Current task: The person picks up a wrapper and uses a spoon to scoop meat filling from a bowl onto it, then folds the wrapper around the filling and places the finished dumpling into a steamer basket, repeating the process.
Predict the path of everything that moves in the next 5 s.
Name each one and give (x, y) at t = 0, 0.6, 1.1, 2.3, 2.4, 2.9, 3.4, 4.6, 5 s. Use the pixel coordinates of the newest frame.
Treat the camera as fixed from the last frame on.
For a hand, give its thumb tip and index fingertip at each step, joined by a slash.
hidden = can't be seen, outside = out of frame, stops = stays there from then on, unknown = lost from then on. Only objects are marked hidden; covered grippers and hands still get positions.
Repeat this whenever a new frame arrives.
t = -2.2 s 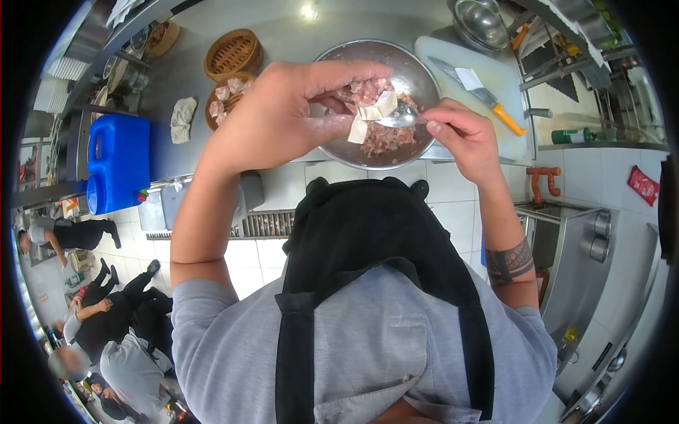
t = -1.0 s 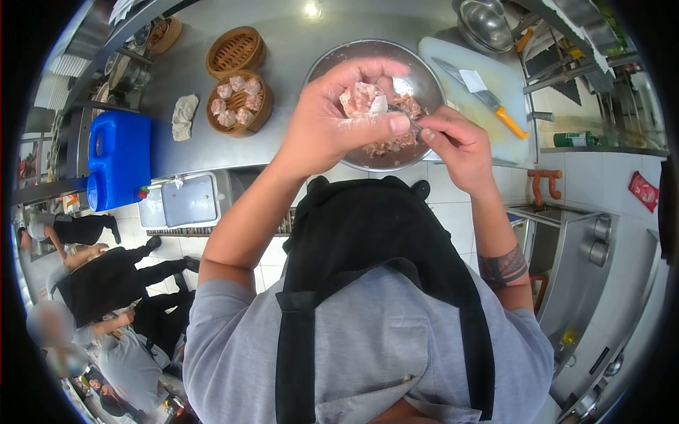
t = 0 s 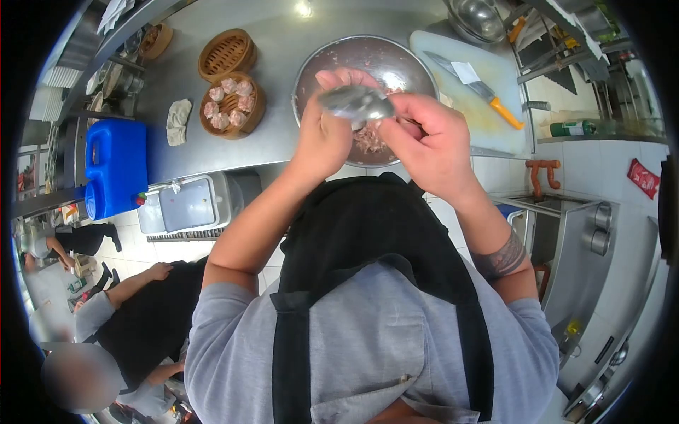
metal spoon: (369, 106) (415, 83) (385, 134) (356, 120) (353, 122) (383, 133) (400, 128) (405, 126) (418, 132)
meat dumpling: (358, 108) (353, 120) (346, 86) (317, 113) (280, 98) (243, 100) (227, 102) (254, 86) (291, 44)
bamboo steamer basket with dumplings: (231, 105) (231, 105) (231, 105) (231, 105) (231, 105) (231, 105) (231, 105) (248, 88) (290, 46)
left hand: (328, 71)/(374, 90) (325, 80)/(377, 93) (384, 87)/(368, 84) (326, 129)/(332, 98) (292, 116)/(296, 91) (224, 102)/(226, 82) (219, 108)/(218, 79) (237, 111)/(233, 112) (273, 64)/(270, 66)
right hand: (380, 120)/(379, 113) (411, 103)/(405, 93) (417, 151)/(411, 136) (388, 129)/(382, 118) (386, 131)/(380, 121) (403, 143)/(400, 136) (417, 141)/(412, 133) (418, 143)/(413, 139) (432, 152)/(426, 148)

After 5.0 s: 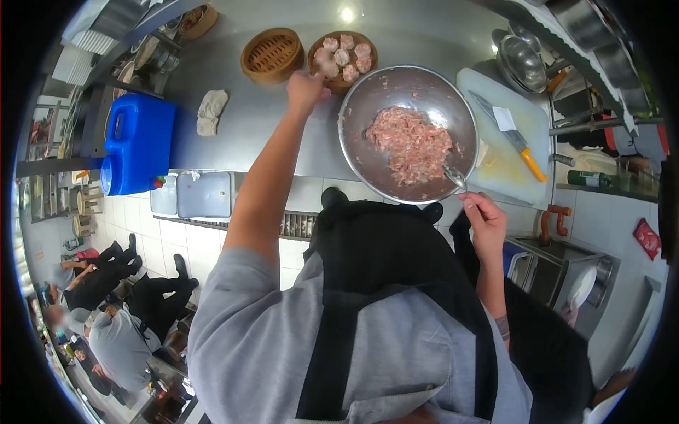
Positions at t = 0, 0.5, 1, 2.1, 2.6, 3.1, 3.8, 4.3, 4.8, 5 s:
metal spoon: (457, 180) (457, 186) (536, 184) (537, 223) (533, 226) (531, 227) (535, 211) (510, 141) (432, 78) (402, 96)
meat dumpling: (342, 57) (345, 41) stops
white dumpling wrapper: hidden hidden hidden hidden hidden (491, 162) (517, 162) (466, 159) (391, 128) (383, 139)
bamboo steamer basket with dumplings: (343, 60) (346, 46) stops
empty bamboo steamer basket: (273, 55) (276, 74) (294, 116) stops
left hand: (322, 75)/(317, 76) (287, 97)/(277, 92) (372, 128)/(369, 110) (483, 161)/(487, 163) (480, 160)/(482, 162) (483, 159)/(486, 159) (521, 158)/(526, 147) (455, 149)/(454, 126) (402, 133)/(404, 118) (397, 144)/(403, 133)
right hand: (466, 202)/(462, 197) (464, 206)/(459, 201) (526, 200)/(517, 195) (529, 236)/(522, 230) (524, 239)/(518, 233) (522, 240)/(516, 234) (517, 219)/(509, 216) (484, 162)/(482, 157) (418, 123)/(417, 117) (400, 134)/(401, 127)

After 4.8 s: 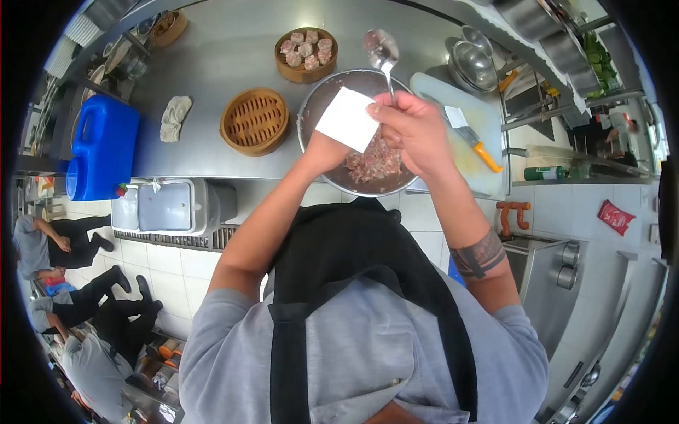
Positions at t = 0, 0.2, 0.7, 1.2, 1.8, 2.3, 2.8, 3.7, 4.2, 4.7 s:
metal spoon: (386, 68) (359, 90) (369, 135) (353, 149) (365, 168) (353, 179) (361, 172) (360, 183) (389, 139) (386, 141)
white dumpling wrapper: (348, 119) (341, 132) (312, 134) (312, 133) (312, 135) (314, 138) (312, 136) (313, 134) (345, 139) (350, 143)
left hand: (359, 126)/(360, 113) (354, 138)/(359, 127) (319, 133)/(326, 121) (321, 134)/(321, 122) (320, 133)/(322, 123) (322, 136)/(321, 125) (322, 134)/(322, 123) (319, 130)/(323, 118) (360, 139)/(367, 130) (384, 159)/(377, 144)
right hand: (373, 108)/(372, 103) (357, 124)/(358, 119) (393, 162)/(386, 153) (369, 167)/(370, 163) (384, 173)/(383, 170) (374, 194)/(373, 192) (388, 189)/(372, 182) (388, 192)/(374, 189) (420, 161)/(404, 149) (424, 177)/(407, 153)

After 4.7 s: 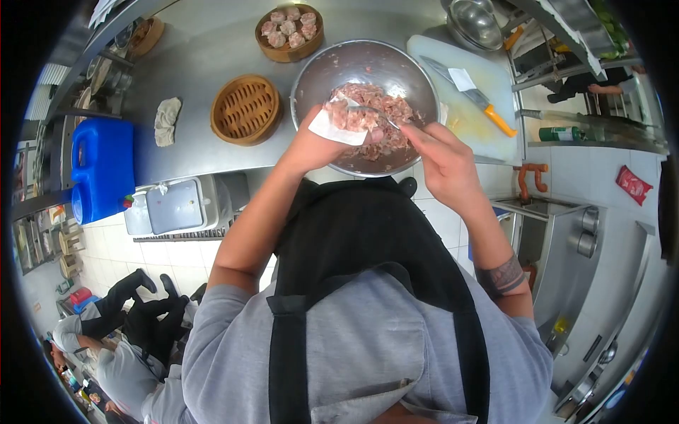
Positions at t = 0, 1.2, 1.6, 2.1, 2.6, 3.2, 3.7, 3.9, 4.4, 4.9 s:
metal spoon: (380, 117) (403, 148) (420, 142) (451, 149) (434, 94) (422, 68) (453, 121) (448, 157) (440, 170) (453, 163)
white dumpling wrapper: (339, 123) (357, 132) (372, 140) (374, 142) (371, 135) (391, 151) (385, 150) (388, 155) (392, 165) (393, 167)
left hand: (379, 138)/(371, 121) (383, 152)/(382, 122) (404, 170)/(400, 122) (402, 177)/(405, 126) (384, 171)/(399, 98) (404, 176)/(412, 153) (406, 182)/(410, 164) (410, 203)/(419, 175) (426, 195)/(420, 155) (426, 192)/(419, 141)
right hand: (428, 152)/(405, 128) (480, 170)/(446, 148) (495, 163)/(466, 139) (524, 160)/(508, 143) (410, 140)/(404, 148) (419, 127)/(419, 132) (491, 154)/(480, 132) (496, 180)/(484, 162) (498, 191)/(484, 173) (519, 192)/(501, 168)

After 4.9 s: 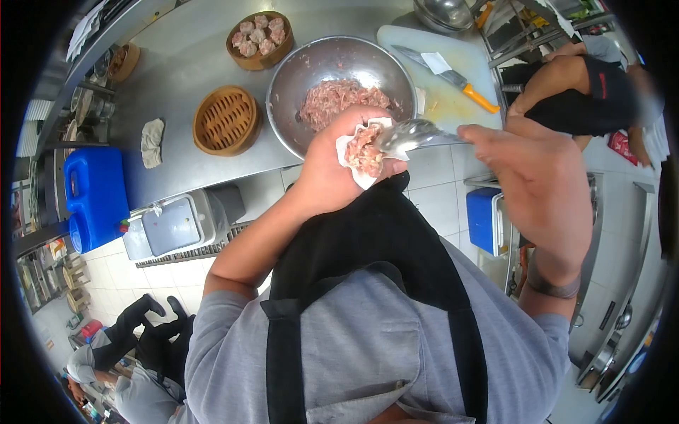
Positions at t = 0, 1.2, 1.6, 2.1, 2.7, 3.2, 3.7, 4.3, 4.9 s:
metal spoon: (422, 136) (405, 140) (410, 122) (427, 111) (421, 100) (392, 111) (373, 108) (401, 117) (375, 116)
white dumpling wrapper: (366, 152) (357, 139) (353, 133) (353, 126) (346, 119) (338, 124) (336, 132) (337, 119) (339, 122)
left hand: (404, 172)/(388, 122) (393, 158)/(374, 112) (382, 149)/(373, 105) (388, 138)/(366, 96) (384, 140)/(362, 92) (381, 138)/(351, 92) (379, 141)/(355, 99) (364, 129)/(352, 106) (375, 128)/(352, 94)
right hand: (498, 155)/(473, 133) (486, 153)/(464, 131) (499, 132)/(477, 107) (507, 119)/(489, 97) (498, 105)/(482, 90) (474, 109)/(457, 97) (458, 103)/(439, 93) (483, 113)/(467, 98) (463, 115)/(445, 109)

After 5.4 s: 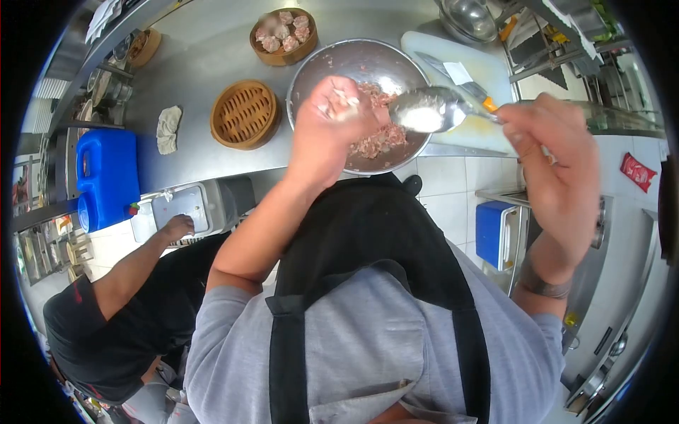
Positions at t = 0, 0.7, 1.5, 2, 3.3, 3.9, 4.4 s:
metal spoon: (446, 109) (407, 120) (406, 117) (423, 120) (427, 136) (415, 136) (416, 139)
white dumpling wrapper: (339, 104) (391, 97) (383, 101) (381, 106) (391, 122) (396, 130) (385, 136)
left hand: (385, 116)/(367, 101) (428, 156)/(434, 58) (416, 158)/(440, 98) (410, 162)/(422, 126) (439, 162)/(432, 132) (432, 182)/(436, 128) (430, 181)/(419, 151)
right hand: (521, 128)/(510, 116) (439, 134)/(436, 123) (439, 125)/(433, 117) (438, 129)/(430, 121) (438, 141)/(429, 133) (437, 140)/(433, 135) (438, 143)/(435, 138)

